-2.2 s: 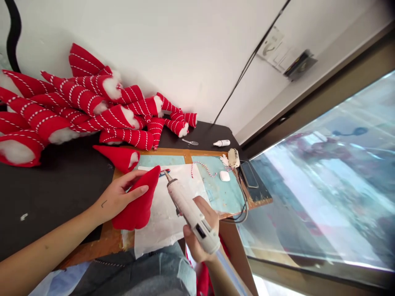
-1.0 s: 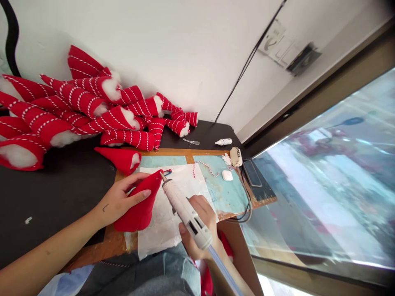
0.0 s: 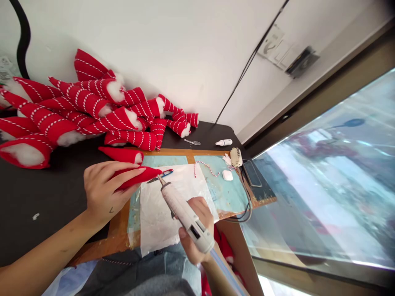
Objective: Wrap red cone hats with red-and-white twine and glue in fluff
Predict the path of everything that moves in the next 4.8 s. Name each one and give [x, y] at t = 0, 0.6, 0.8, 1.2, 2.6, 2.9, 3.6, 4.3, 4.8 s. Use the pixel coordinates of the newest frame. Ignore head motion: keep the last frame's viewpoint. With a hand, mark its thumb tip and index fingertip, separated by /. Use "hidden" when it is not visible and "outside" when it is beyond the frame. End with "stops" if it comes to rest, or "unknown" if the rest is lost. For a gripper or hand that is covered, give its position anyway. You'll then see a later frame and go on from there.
red felt cone hat: [135, 176] [134, 176] [134, 175] [132, 177] [140, 248] [152, 256] [221, 282] [206, 290] [185, 280]
white hot glue gun: [187, 216] [187, 212] [187, 214] [184, 208] [194, 178] stops
red-and-white twine: [118, 262] [118, 262] [118, 262] [118, 262] [118, 262] [118, 262] [118, 262] [118, 262] outside
left hand: [139, 174]/[142, 171] [138, 174]/[140, 171] [139, 175]/[140, 170] [137, 174]/[139, 169] [137, 240]/[146, 218] [107, 251]/[127, 229] [160, 277]/[166, 279] [114, 290]/[114, 272] [158, 290]/outside
right hand: [177, 229]/[180, 229] [178, 223]/[179, 225] [179, 224]/[181, 225] [178, 215]/[181, 217] [134, 267]/[145, 234] [158, 267]/[160, 233] outside/[213, 256] [196, 292]/[199, 260] [177, 281]/[181, 258]

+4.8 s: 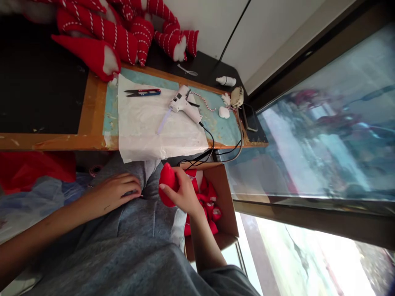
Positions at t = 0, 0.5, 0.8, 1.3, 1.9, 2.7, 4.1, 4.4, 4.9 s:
red felt cone hat: [168, 185] [146, 194] [142, 192] [144, 187] [148, 176] [149, 194] [145, 198] [145, 199] [142, 191]
red-and-white twine: [139, 196] [131, 161] [127, 155] [123, 156] [125, 159] [118, 166] [122, 166] [120, 168] [110, 164]
left hand: [142, 192]/[140, 198] [137, 166]/[133, 167] [137, 163]/[132, 164] [144, 164]/[136, 160] [139, 161]/[138, 158] [139, 175]/[137, 176] [143, 175]/[149, 167] [144, 176]/[149, 171] [143, 178]/[141, 172]
right hand: [159, 183]/[165, 172] [137, 191]/[145, 171] [144, 181]/[141, 173] [137, 183]/[141, 169] [140, 181]/[142, 168] [142, 179]/[146, 172] [145, 179]/[145, 173] [142, 180]/[141, 175] [133, 197]/[149, 172]

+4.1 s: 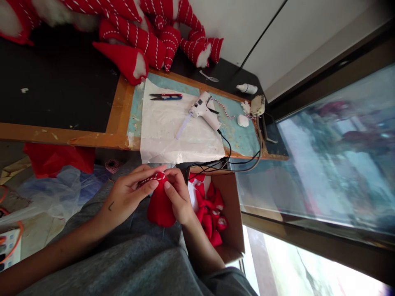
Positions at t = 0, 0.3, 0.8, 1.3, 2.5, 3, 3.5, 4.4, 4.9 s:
red felt cone hat: [161, 202] [160, 203] [157, 194] [164, 202] [159, 192] [154, 189] [152, 196] [156, 188] [154, 185]
left hand: [161, 180]/[167, 172] [162, 180]/[166, 175] [160, 182]/[158, 175] [155, 173]/[153, 174] [155, 178]/[154, 167] [155, 176]/[157, 171] [153, 171]/[156, 172] [152, 175]/[157, 170] [151, 175]/[155, 172]
right hand: [163, 183]/[161, 177] [160, 184]/[158, 178] [148, 199]/[164, 175] [167, 185]/[162, 178] [163, 178]/[155, 180] [144, 188]/[155, 175] [155, 183]/[157, 170] [159, 181]/[153, 179] [157, 181]/[154, 176]

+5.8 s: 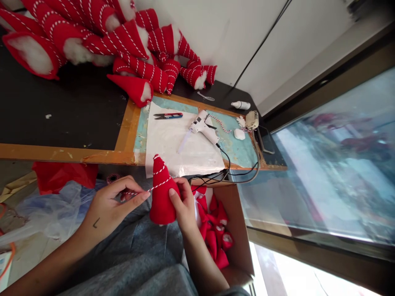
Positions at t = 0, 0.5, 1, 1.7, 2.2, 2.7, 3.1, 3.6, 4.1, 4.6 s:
red felt cone hat: [163, 193] [155, 204] [156, 199] [152, 200] [150, 194] [150, 191] [150, 192] [154, 189] [158, 189] [159, 188]
red-and-white twine: [157, 186] [155, 185] [155, 186] [148, 189] [147, 188] [150, 190] [149, 188] [150, 188] [156, 188] [153, 185]
left hand: [148, 191]/[141, 199] [155, 186]/[157, 184] [152, 184]/[157, 182] [143, 190]/[152, 186] [142, 188]/[146, 184] [145, 189]/[145, 183] [145, 188]/[145, 186] [144, 186]/[143, 175] [150, 186]/[148, 182] [147, 186]/[149, 181]
right hand: [168, 188]/[169, 184] [173, 188]/[160, 183] [163, 194]/[154, 186] [160, 191]/[147, 189] [151, 196]/[153, 173] [152, 198]/[152, 187] [161, 186]/[155, 184] [150, 201]/[150, 182] [155, 199]/[160, 177] [169, 186]/[158, 180]

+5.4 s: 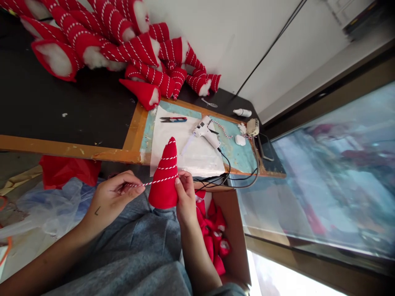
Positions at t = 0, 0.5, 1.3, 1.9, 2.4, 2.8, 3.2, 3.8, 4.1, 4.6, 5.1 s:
red felt cone hat: [165, 178] [156, 180] [162, 180] [163, 178] [160, 176] [164, 176] [164, 175] [166, 175] [167, 178] [170, 181] [169, 187]
red-and-white twine: [155, 183] [154, 183] [157, 185] [155, 183] [156, 184] [157, 183] [155, 183] [156, 184] [158, 186] [160, 192] [155, 193]
left hand: [145, 184]/[140, 189] [151, 181]/[147, 178] [152, 183]/[152, 183] [150, 181]/[149, 176] [153, 182]/[152, 177] [150, 180]/[151, 173] [150, 181]/[151, 179] [146, 178]/[144, 175] [150, 180]/[152, 182] [156, 192]/[158, 187] [147, 178]/[150, 180]
right hand: [176, 178]/[178, 176] [171, 184]/[162, 178] [173, 186]/[169, 174] [169, 189]/[165, 177] [162, 193]/[161, 174] [169, 191]/[169, 177] [172, 183]/[168, 176] [170, 191]/[164, 180] [165, 192]/[164, 176] [167, 192]/[162, 181] [169, 197]/[164, 185]

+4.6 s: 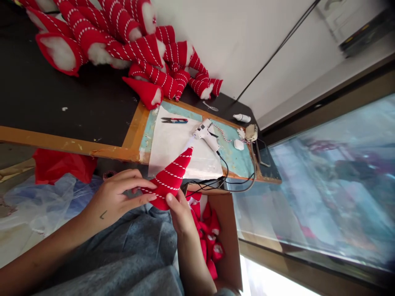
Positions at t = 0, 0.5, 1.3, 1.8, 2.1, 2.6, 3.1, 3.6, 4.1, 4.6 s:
red felt cone hat: [169, 182] [167, 187] [171, 188] [167, 189] [166, 191] [169, 192] [169, 197] [167, 197] [167, 197] [166, 123]
red-and-white twine: [158, 192] [152, 193] [152, 190] [150, 196] [145, 198] [146, 192] [144, 198] [141, 199] [143, 196] [140, 123]
left hand: [154, 192]/[156, 187] [145, 177]/[148, 180] [145, 177]/[147, 179] [145, 191]/[140, 195] [141, 197]/[120, 190] [145, 180]/[138, 184] [147, 185]/[141, 181] [137, 189]/[131, 190] [145, 183]/[136, 187] [139, 120]/[133, 123]
right hand: [165, 193]/[161, 181] [166, 198]/[162, 186] [162, 203]/[166, 177] [157, 196]/[165, 182] [157, 198]/[170, 180] [161, 201]/[174, 182] [159, 207]/[171, 186] [160, 209]/[169, 187] [158, 211]/[173, 189] [183, 141]/[188, 129]

